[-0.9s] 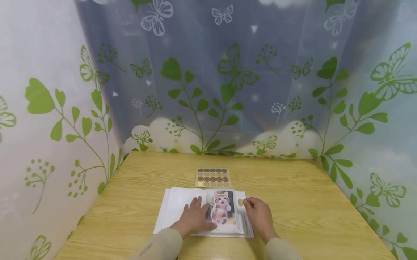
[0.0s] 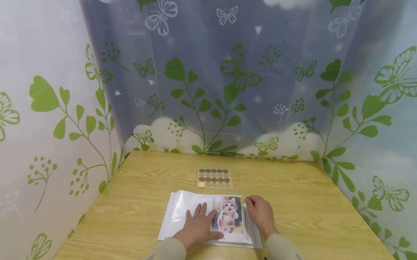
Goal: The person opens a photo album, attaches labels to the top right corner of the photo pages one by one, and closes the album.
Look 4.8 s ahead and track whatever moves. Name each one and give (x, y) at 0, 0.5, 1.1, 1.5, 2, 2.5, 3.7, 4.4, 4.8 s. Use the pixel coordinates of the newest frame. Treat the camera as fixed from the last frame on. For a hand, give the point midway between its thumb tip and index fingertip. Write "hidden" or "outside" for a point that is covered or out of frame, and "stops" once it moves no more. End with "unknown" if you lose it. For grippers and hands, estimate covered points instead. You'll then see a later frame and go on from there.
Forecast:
right hand: (245, 196) (242, 191) (238, 189) (238, 191) (234, 197) (233, 199) (231, 204) (230, 200) (224, 200)

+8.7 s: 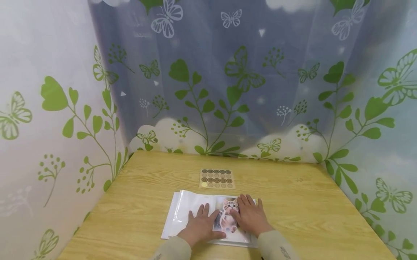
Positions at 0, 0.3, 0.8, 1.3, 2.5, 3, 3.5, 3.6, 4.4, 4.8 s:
white photo album: (214, 219) (214, 219) (214, 219) (214, 219) (206, 216) stops
right hand: (233, 200) (237, 201) (238, 203) (235, 203) (239, 208) stops

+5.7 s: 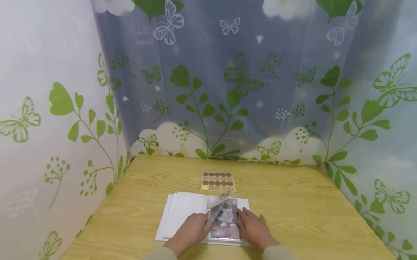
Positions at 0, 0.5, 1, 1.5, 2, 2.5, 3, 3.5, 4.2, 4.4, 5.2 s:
white photo album: (207, 219) (207, 219) (207, 219) (211, 220) (220, 222) (223, 224) stops
left hand: (209, 220) (206, 212) (193, 200) (186, 204) (188, 213) (189, 220) (189, 223) (189, 222) (188, 222) (188, 222) (184, 225)
right hand: (237, 211) (237, 211) (237, 211) (240, 212) (249, 214) (253, 217) (254, 218) (254, 217) (254, 217) (254, 217) (257, 215)

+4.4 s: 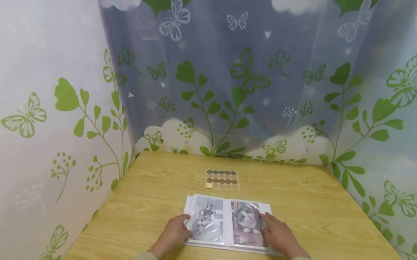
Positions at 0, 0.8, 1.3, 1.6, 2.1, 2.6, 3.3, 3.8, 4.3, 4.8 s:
left hand: (192, 220) (188, 222) (189, 208) (190, 197) (196, 186) (205, 180) (208, 186) (212, 187) (204, 186) (207, 185)
right hand: (258, 216) (262, 215) (261, 207) (257, 201) (248, 189) (238, 183) (237, 186) (234, 188) (240, 189) (235, 188)

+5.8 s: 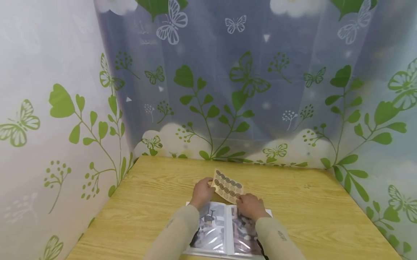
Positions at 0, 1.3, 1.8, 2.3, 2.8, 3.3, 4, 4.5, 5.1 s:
sheet of round stickers: (227, 186) (228, 175) (227, 185) (228, 190) (227, 196) stops
left hand: (214, 181) (211, 179) (210, 189) (214, 196) (217, 198) (216, 200) stops
right hand: (237, 194) (245, 184) (246, 191) (247, 195) (251, 194) (233, 199) (222, 203) stops

